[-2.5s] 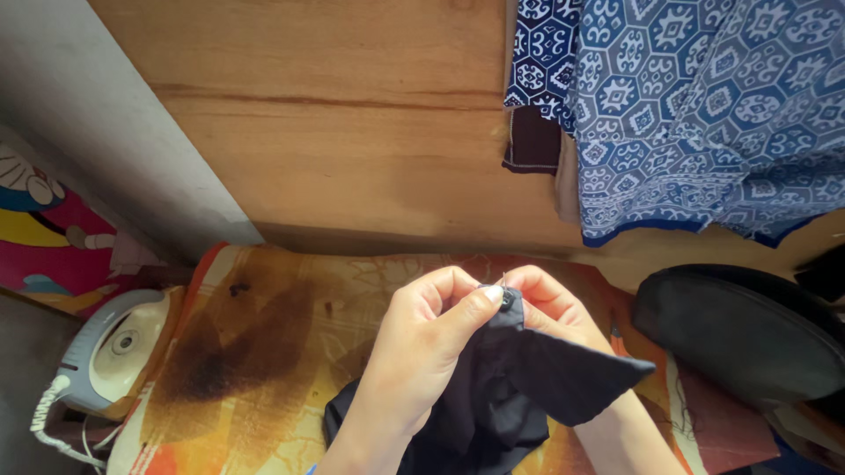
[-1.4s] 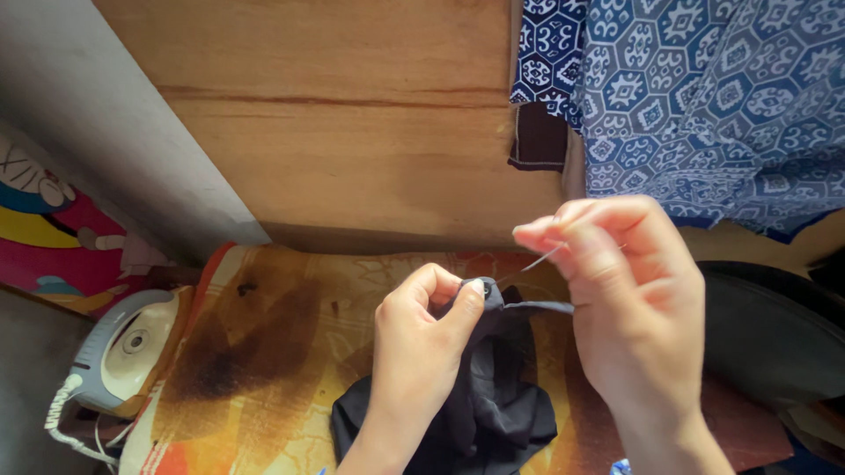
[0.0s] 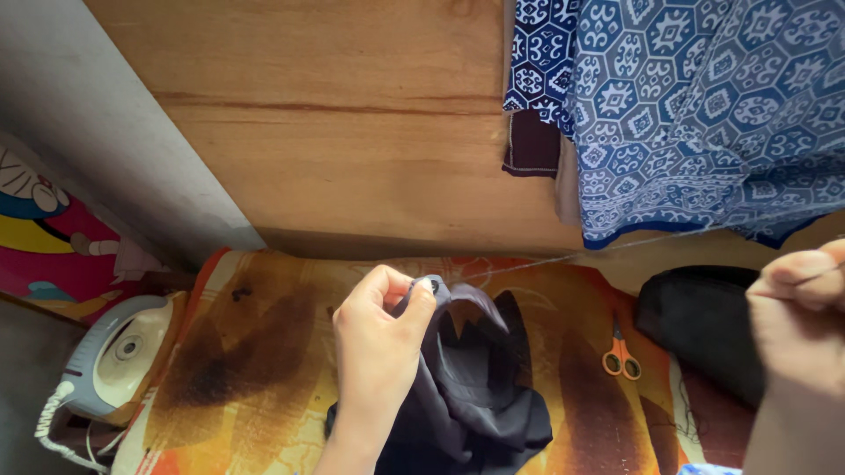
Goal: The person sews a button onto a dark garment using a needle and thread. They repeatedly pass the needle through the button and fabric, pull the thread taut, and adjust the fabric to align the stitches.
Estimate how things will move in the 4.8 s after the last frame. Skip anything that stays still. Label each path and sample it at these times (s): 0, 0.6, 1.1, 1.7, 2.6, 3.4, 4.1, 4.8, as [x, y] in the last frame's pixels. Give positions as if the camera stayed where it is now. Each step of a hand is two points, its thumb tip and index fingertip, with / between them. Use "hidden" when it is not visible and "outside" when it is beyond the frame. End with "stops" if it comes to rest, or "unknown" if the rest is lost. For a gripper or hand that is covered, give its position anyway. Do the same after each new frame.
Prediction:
dark collared garment: [465, 396] [481, 398] [478, 411] [489, 416] [479, 393] [435, 369] [452, 392] [464, 385]
small black button: [433, 285] [458, 293] [480, 297] [480, 304] [481, 313] [453, 278] [465, 296] [475, 300]
sewing needle with thread: hidden hidden [492, 299] [497, 305] hidden [466, 271] [476, 323] [472, 312]
left hand: [427, 281]/[416, 297] [454, 295]/[442, 305] [474, 302]/[461, 311] [482, 311]/[471, 317] [469, 317]/[463, 337] [443, 279]/[432, 313] [456, 287]/[460, 323] [463, 297]/[469, 323]
right hand: [832, 238]/[815, 254] [559, 256]/[580, 253] [488, 313]/[485, 290] [502, 310]/[498, 302] [514, 322]/[506, 331] [494, 273]/[480, 284] [500, 334]/[488, 320] [496, 357]/[485, 315]

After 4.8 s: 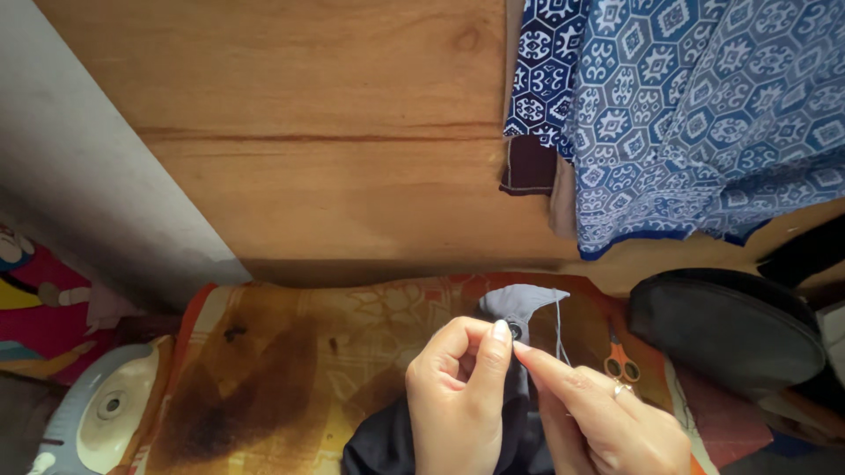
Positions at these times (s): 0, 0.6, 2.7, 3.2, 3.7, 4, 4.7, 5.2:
dark collared garment: [515, 416] [526, 411] [488, 380] [504, 386] [510, 390] [509, 390] [518, 392] [522, 404]
small black button: [512, 330] [524, 325] [474, 288] [505, 300] [518, 311] [518, 314] [524, 322] [527, 323]
sewing needle with thread: [515, 343] [528, 339] hidden hidden [548, 334] [526, 322] [530, 328] [533, 330]
left hand: [500, 328]/[508, 353] [513, 324]/[522, 347] [462, 296]/[481, 298] [493, 310]/[510, 302] [505, 323]/[525, 317] [507, 323]/[524, 319] [514, 330]/[522, 328] [520, 331]/[519, 322]
right hand: [543, 385]/[532, 347] [564, 386]/[544, 340] unknown

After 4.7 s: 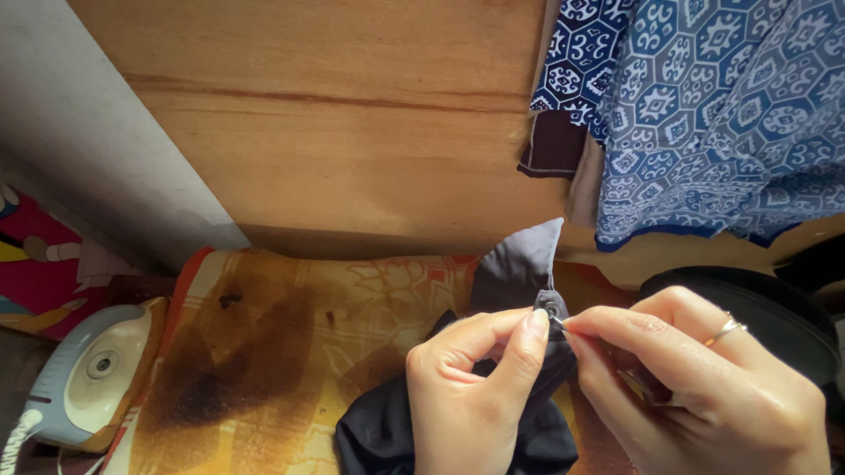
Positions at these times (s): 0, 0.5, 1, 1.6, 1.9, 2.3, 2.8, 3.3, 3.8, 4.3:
dark collared garment: [539, 389] [545, 404] [546, 402] [548, 405] [548, 407] [538, 414] [521, 424] [540, 349] [555, 341] [553, 340]
left hand: [538, 321]/[546, 319] [547, 323]/[545, 313] [549, 325]/[549, 325] [552, 329]/[558, 331] [551, 328]/[557, 330] [548, 324]/[545, 306] [541, 359]/[541, 326] [527, 402]/[538, 399] [522, 392]/[520, 378] [509, 380]/[519, 376]
right hand: [572, 346]/[583, 318] [580, 348]/[586, 322] [610, 332]/[592, 306] [605, 337]/[589, 302] [604, 339]/[585, 305] [586, 333]/[589, 312] [554, 376]/[557, 356] [540, 428]/[537, 404] [519, 417]/[516, 378] [516, 387]/[509, 356]

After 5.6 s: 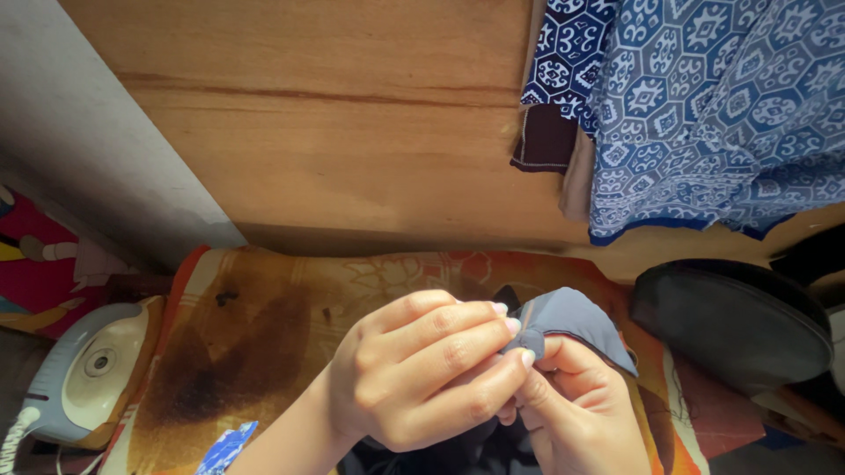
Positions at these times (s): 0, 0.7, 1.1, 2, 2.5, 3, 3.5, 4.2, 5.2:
dark collared garment: [528, 356] [487, 431] [475, 442] [485, 462] [483, 455] [470, 450] [463, 437] [476, 436] [468, 440]
sewing needle with thread: [527, 321] [516, 294] [524, 290] [531, 345] [611, 319] hidden hidden hidden hidden
left hand: [521, 386]/[514, 356] [519, 379]/[511, 352] [510, 369]/[512, 349] [501, 356]/[510, 391] [500, 348]/[514, 386] [486, 339]/[495, 368] [462, 323]/[466, 341] [455, 329]/[463, 329] [471, 317]/[486, 305]
right hand: [524, 368]/[509, 359] [524, 368]/[509, 358] [532, 360]/[510, 353] [558, 351]/[542, 344] [586, 290]/[577, 292] [556, 322]/[532, 302] [557, 242]/[556, 249] [796, 9]/[804, 72] [783, 1]/[814, 19]

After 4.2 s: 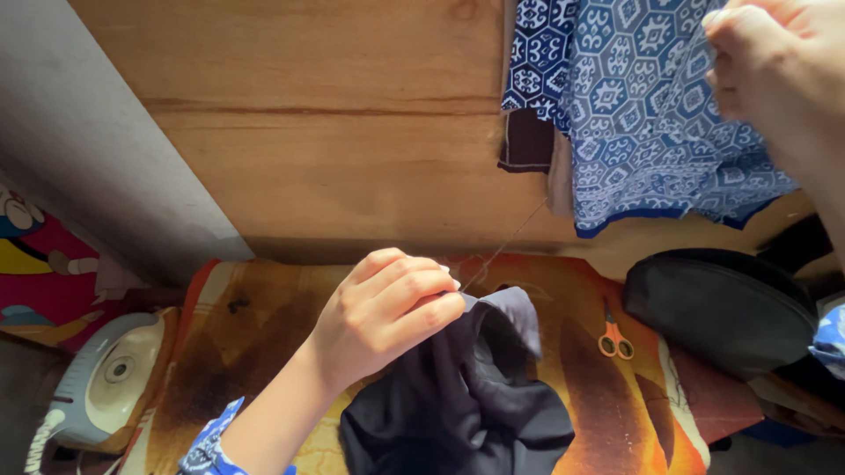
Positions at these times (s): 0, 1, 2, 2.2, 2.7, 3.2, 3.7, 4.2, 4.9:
dark collared garment: [469, 396] [463, 401] [452, 400] [458, 398] [459, 401] [458, 391] [466, 388] [472, 391] [475, 391]
small black button: hidden hidden hidden hidden hidden hidden [490, 297] [499, 295] [501, 284]
left hand: [448, 307]/[455, 304] [462, 296]/[474, 282] [469, 291]/[480, 282] [462, 300]/[467, 302] [439, 310]/[450, 336] [461, 326]/[462, 313] [462, 288]/[477, 299] [480, 297]/[486, 295] [490, 296]/[480, 284]
right hand: [728, 25]/[739, 77] [721, 18]/[746, 32] [759, 43]/[769, 72] [683, 134]/[686, 161] [614, 198]/[611, 186] [496, 330]/[491, 316] [512, 299]/[505, 298] [521, 295]/[522, 303] [523, 294]/[512, 296]

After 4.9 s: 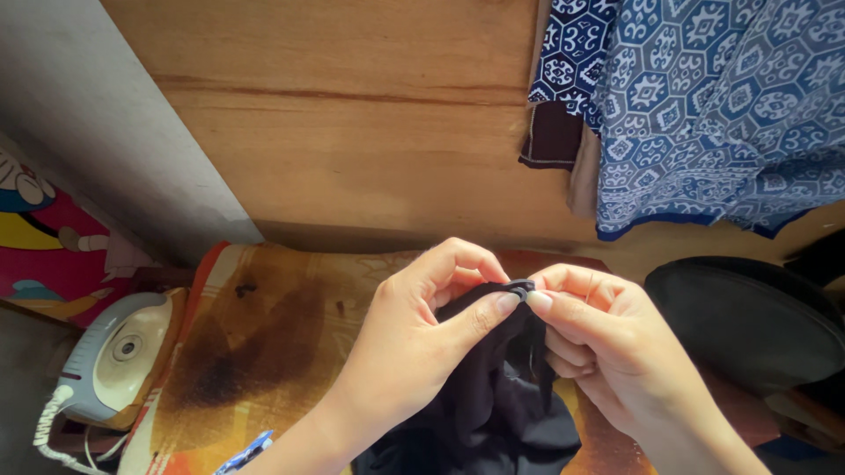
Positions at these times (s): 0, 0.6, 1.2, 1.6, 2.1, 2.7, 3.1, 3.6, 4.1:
dark collared garment: [488, 402] [493, 418] [519, 399] [529, 376] [530, 360] [501, 397] [476, 403] [482, 412] [482, 404]
sewing needle with thread: hidden hidden [599, 425] [600, 402] [602, 372] [605, 335] [563, 309] [599, 308] [579, 278]
left hand: [510, 302]/[500, 289] [494, 344]/[492, 367] [486, 351]/[493, 388] [510, 359]/[507, 374] [524, 363]/[524, 391] [494, 320]/[500, 345] [511, 283]/[523, 324] [532, 276]/[566, 334] [530, 259]/[565, 320]
right hand: [544, 300]/[531, 301] [549, 346]/[552, 330] [594, 415]/[569, 357] [545, 370]/[574, 366] [546, 371]/[575, 376] [620, 356]/[580, 302] [599, 310]/[598, 286] [646, 300]/[635, 286] [645, 276]/[615, 259]

